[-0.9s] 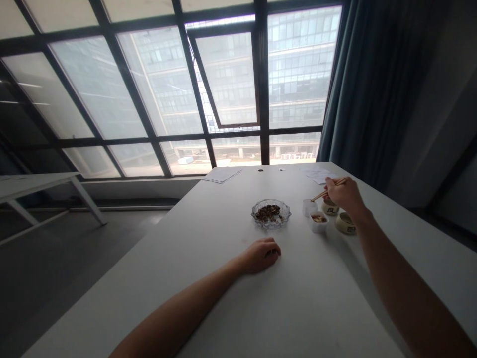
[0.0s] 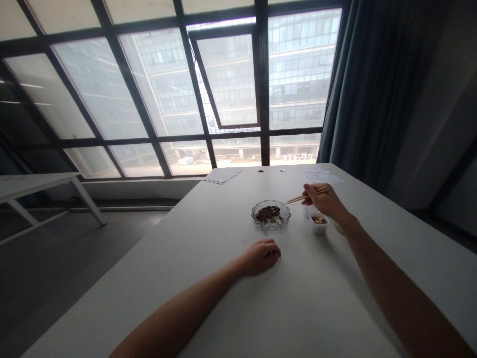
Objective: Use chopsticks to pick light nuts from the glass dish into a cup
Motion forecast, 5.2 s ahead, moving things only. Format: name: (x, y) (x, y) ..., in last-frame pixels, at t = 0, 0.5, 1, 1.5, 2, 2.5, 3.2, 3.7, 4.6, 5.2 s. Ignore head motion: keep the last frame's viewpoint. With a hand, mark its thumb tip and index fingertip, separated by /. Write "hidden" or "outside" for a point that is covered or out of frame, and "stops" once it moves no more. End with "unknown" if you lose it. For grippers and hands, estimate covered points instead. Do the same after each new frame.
wooden chopsticks: (302, 197) (289, 212) (295, 203) (324, 193) (319, 192) (297, 200) (286, 212) (293, 205) (314, 191) (284, 214)
small light nut: hidden hidden (282, 208) (309, 201) hidden hidden hidden hidden hidden hidden
left hand: (276, 257)/(281, 258) (275, 258)/(281, 258) (275, 257)/(280, 258) (276, 257)/(282, 258) (275, 258)/(280, 259) (276, 262)/(284, 256) (281, 271)/(291, 254) unknown
right hand: (301, 186)/(303, 196) (286, 200)/(291, 212) (293, 190)/(296, 201) (324, 178)/(325, 189) (316, 178)/(319, 188) (296, 189)/(298, 198) (285, 198)/(287, 211) (293, 188)/(295, 202) (313, 177)/(314, 188) (281, 210)/(284, 216)

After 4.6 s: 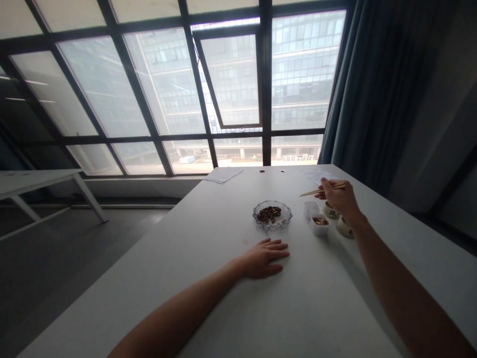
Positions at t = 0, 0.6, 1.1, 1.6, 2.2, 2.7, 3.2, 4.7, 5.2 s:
wooden chopsticks: (317, 192) (287, 214) (287, 214) (288, 213) (287, 212) (318, 197) hidden (286, 212) (294, 201)
right hand: (316, 178)/(317, 188) (284, 210)/(287, 216) (284, 208)/(289, 215) (285, 205)/(290, 214) (288, 200)/(290, 211) (317, 182)/(316, 194) unknown

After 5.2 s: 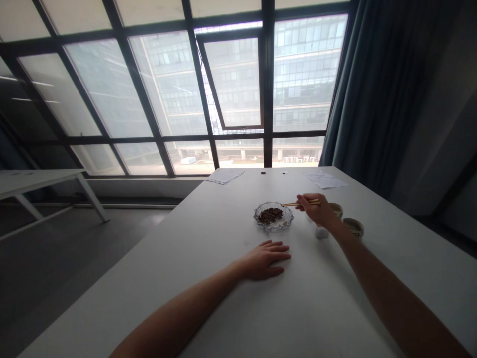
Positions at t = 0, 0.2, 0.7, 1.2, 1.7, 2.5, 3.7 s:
wooden chopsticks: (296, 204) (312, 198) (319, 198) (289, 212) (288, 215) (319, 199) (288, 215)
small light nut: (283, 205) (298, 201) hidden hidden hidden hidden hidden
right hand: (296, 197)/(298, 207) (310, 187)/(312, 198) (317, 188)/(319, 198) (289, 205)/(290, 213) (288, 205)/(289, 214) (317, 185)/(318, 197) (286, 205)/(289, 214)

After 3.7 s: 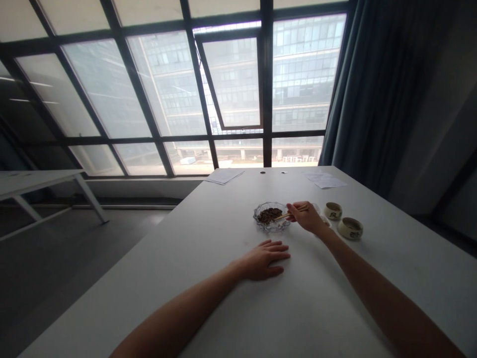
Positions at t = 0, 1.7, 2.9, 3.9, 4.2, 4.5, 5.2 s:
wooden chopsticks: (286, 215) (322, 200) (290, 212) (292, 213) (290, 214) stops
right hand: (285, 205)/(287, 214) (321, 187)/(322, 196) (288, 206)/(293, 215) (289, 204)/(295, 214) (287, 206)/(292, 215) stops

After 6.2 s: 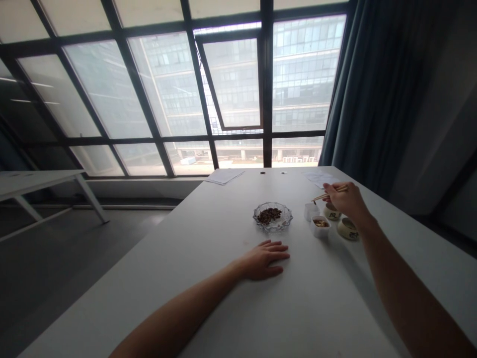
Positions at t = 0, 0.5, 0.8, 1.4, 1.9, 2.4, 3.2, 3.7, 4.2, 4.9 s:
wooden chopsticks: (325, 195) (301, 200) (288, 212) (290, 211) (317, 195) (319, 195) (291, 213) (322, 196) (308, 204) (290, 213)
right hand: (322, 184)/(324, 193) (299, 193)/(301, 202) (288, 206)/(292, 215) (290, 202)/(293, 213) (314, 182)/(316, 195) (316, 181)/(318, 192) (290, 201)/(293, 213) (319, 181)/(320, 194) unknown

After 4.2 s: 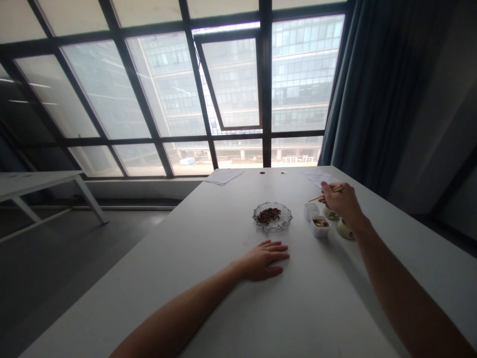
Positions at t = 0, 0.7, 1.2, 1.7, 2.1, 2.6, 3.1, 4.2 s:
wooden chopsticks: (307, 203) (289, 213) (294, 208) (323, 198) (310, 196) (288, 211) (292, 209) hidden

